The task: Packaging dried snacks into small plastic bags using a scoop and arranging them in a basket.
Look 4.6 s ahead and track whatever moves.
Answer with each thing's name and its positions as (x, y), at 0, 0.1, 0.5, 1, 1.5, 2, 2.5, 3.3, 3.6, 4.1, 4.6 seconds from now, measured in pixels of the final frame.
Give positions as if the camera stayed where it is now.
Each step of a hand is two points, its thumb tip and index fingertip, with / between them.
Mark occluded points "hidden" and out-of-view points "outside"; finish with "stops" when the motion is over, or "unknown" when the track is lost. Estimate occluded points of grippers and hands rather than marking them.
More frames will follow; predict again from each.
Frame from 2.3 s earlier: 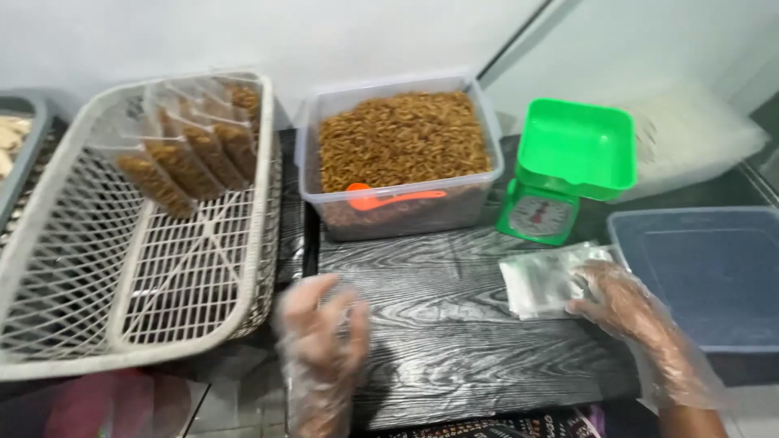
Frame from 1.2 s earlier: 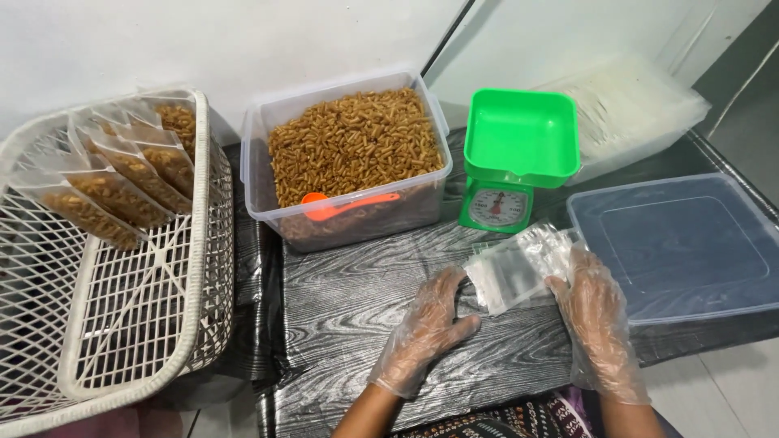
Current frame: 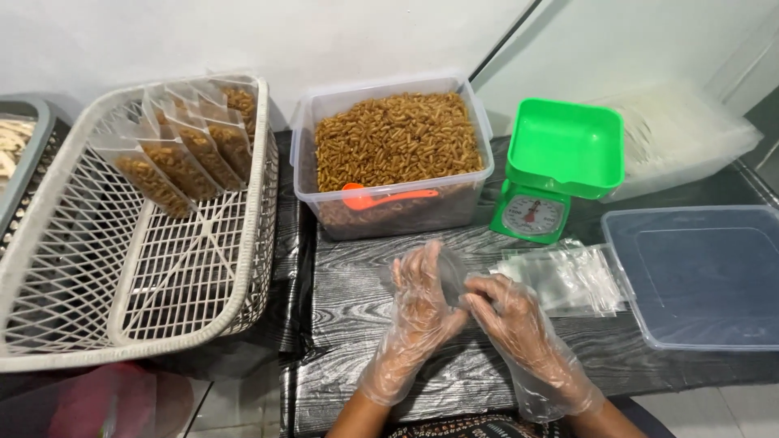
orange plastic scoop: (377, 197) (377, 197) (377, 197) (377, 197) (377, 197) (375, 199) (347, 170) (387, 178) (371, 140) (344, 171) (362, 158)
small clear plastic bag: (428, 275) (424, 279) (439, 282) (419, 291) (371, 268) (334, 241) (336, 238) stops
left hand: (473, 295)/(433, 245) (467, 296)/(435, 248) (456, 308)/(436, 252) (453, 309)/(424, 245) (401, 259)/(378, 225) (354, 214)/(314, 190) (349, 214)/(316, 186) (356, 204)/(317, 181) stops
right hand: (467, 297)/(468, 283) (465, 295)/(462, 275) (451, 295)/(446, 292) (426, 294)/(425, 302) (377, 241)/(375, 234) (389, 205)/(386, 183) (375, 177)/(373, 170) (405, 168)/(406, 166) (386, 133)/(403, 130) (381, 157)/(393, 170) (390, 145)/(395, 146)

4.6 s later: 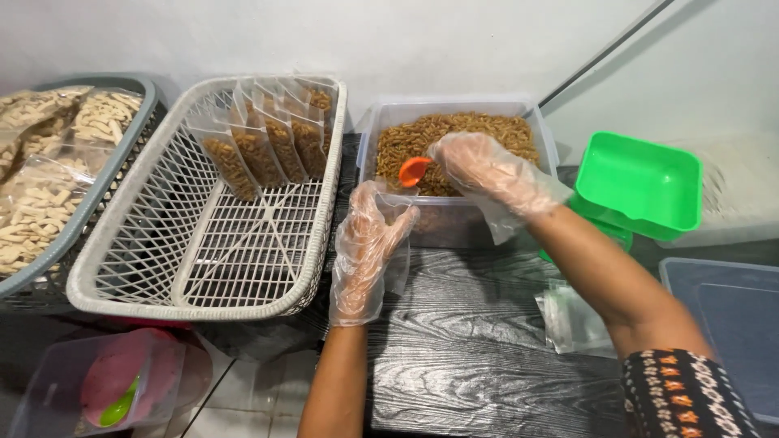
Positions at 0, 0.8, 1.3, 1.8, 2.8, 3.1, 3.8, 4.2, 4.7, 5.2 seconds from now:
orange plastic scoop: (421, 168) (464, 193) (440, 157) (409, 180) (444, 188) (451, 188) (420, 163) (408, 179) (421, 183) (451, 193)
right hand: (451, 159)/(455, 161) (483, 183)/(478, 181) (464, 153)/(477, 157) (448, 173)/(456, 178) (469, 171)/(466, 177) (474, 181)/(460, 175) (448, 159)/(465, 171) (444, 205)/(439, 194) (435, 173)/(447, 178) (475, 185)/(460, 182)

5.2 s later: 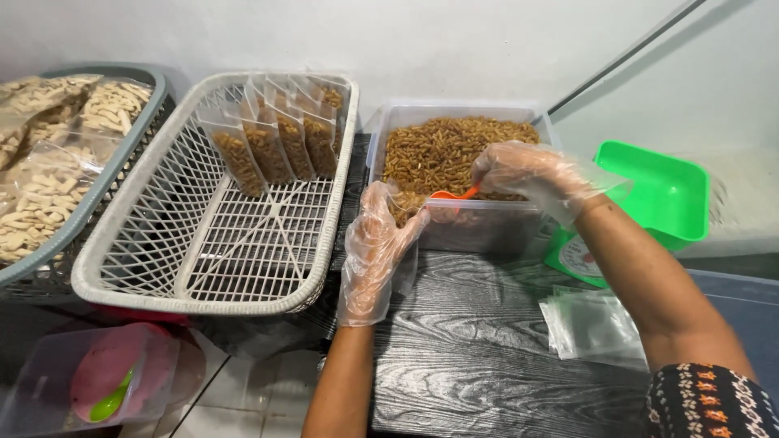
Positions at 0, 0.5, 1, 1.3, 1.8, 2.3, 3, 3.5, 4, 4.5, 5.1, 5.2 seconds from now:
orange plastic scoop: (460, 197) (446, 159) (420, 173) (425, 165) (451, 181) (429, 203) (429, 203) (429, 203) (429, 203) (427, 186) (446, 201) (453, 201)
small clear plastic bag: (405, 230) (406, 227) (403, 228) (403, 226) (402, 227) (408, 247) (419, 263) (420, 275) (406, 266) stops
left hand: (428, 212)/(397, 195) (430, 216)/(397, 195) (424, 215)/(389, 191) (424, 218)/(389, 191) (423, 227)/(389, 202) (439, 253)/(406, 222) (445, 275)/(390, 243) (459, 285)/(386, 236) (432, 262)/(387, 224) stops
right hand: (485, 190)/(469, 186) (485, 148)/(478, 152) (461, 187)/(467, 198) (456, 186)/(466, 200) (478, 177)/(480, 176) (410, 258)/(406, 218) (428, 242)/(435, 249) (417, 271)/(421, 268) (445, 185)/(443, 177) (449, 192)/(450, 184) (473, 195)/(456, 191) (485, 196)/(464, 194)

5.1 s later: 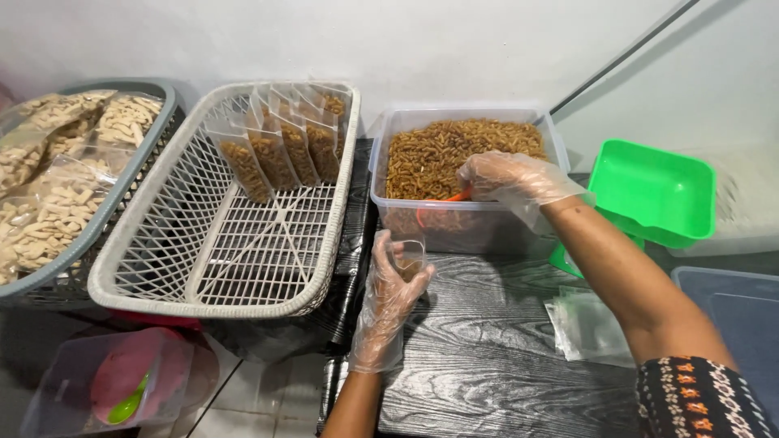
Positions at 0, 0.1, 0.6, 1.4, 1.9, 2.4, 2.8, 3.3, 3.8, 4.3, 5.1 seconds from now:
orange plastic scoop: (447, 203) (453, 203) (463, 181) (422, 178) (430, 158) (436, 197) (473, 196) (462, 196) (434, 176) (414, 189) (435, 206)
small clear plastic bag: (408, 268) (410, 265) (411, 247) (407, 237) (406, 243) (416, 262) (418, 261) (413, 247) (407, 236) (404, 237) (416, 261)
left hand: (433, 271)/(389, 231) (432, 269)/(393, 231) (435, 234)/(398, 207) (429, 216)/(391, 190) (430, 230)/(389, 200) (436, 258)/(403, 227) (438, 255)/(407, 228) (434, 236)/(399, 208) (430, 226)/(392, 199) (426, 225)/(388, 201) (443, 264)/(401, 230)
right hand: (475, 197)/(458, 193) (486, 197)/(465, 195) (487, 166)/(484, 163) (467, 177)/(478, 189) (442, 154)/(471, 163) (456, 187)/(445, 188) (494, 190)/(483, 188) (491, 182)/(482, 183) (464, 154)/(472, 160) (453, 198)/(448, 193) (428, 270)/(426, 242)

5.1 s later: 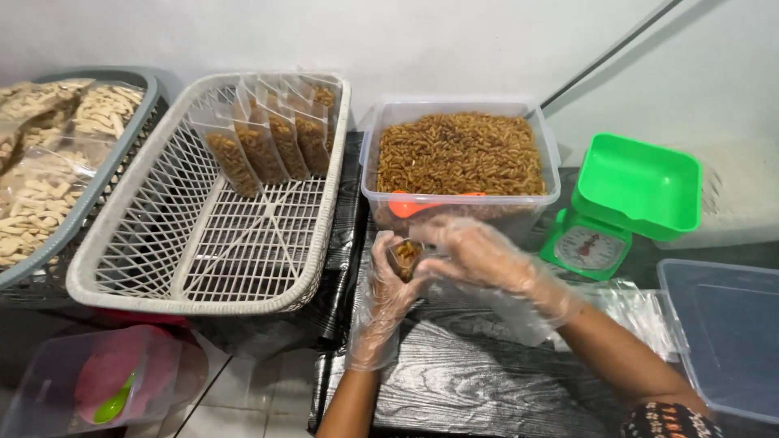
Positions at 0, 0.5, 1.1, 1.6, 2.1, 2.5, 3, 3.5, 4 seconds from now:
small clear plastic bag: (405, 259) (422, 286) (440, 292) (467, 282) (469, 281) (466, 277) stops
left hand: (432, 262)/(390, 227) (455, 308)/(441, 274) (469, 322)/(452, 292) (434, 305)/(431, 285) (427, 295)/(424, 284) (426, 288)/(426, 285) (425, 291)/(420, 290) (412, 283)/(414, 287) (418, 282)/(423, 292)
right hand: (417, 268)/(415, 240) (441, 278)/(449, 278) (458, 279)/(463, 278) (500, 259)/(508, 261) (509, 257)/(509, 267) (507, 256)/(502, 267) (498, 264)/(494, 274) stops

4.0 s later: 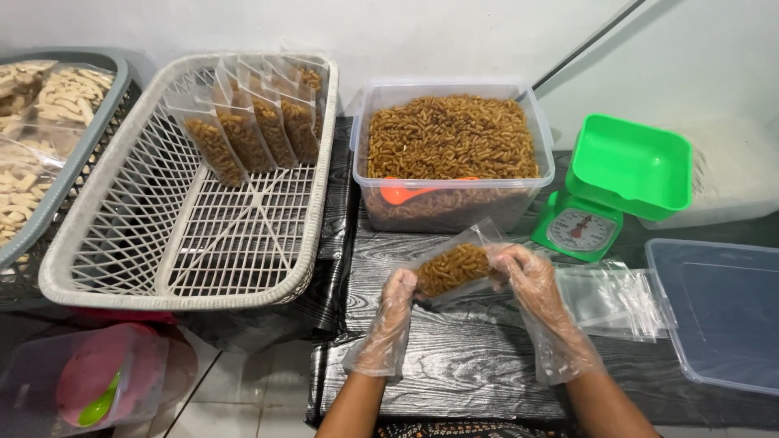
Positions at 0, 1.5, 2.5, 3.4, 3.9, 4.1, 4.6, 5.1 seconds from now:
small clear plastic bag: (455, 266) (467, 257) (464, 261) (468, 259) (468, 260) (463, 258) (463, 258) (475, 257)
left hand: (413, 272)/(418, 282) (440, 296)/(422, 262) (426, 280)/(422, 279) (438, 290)/(436, 292) (439, 292)/(436, 295) (434, 286)/(429, 287) (435, 287)/(423, 275) (431, 282)/(430, 285)
right hand: (496, 253)/(491, 261) (511, 237)/(506, 246) (506, 238)/(503, 247) (510, 236)/(506, 244) (510, 233)/(506, 243) (504, 234)/(499, 243) (505, 235)/(499, 246) (510, 232)/(505, 241)

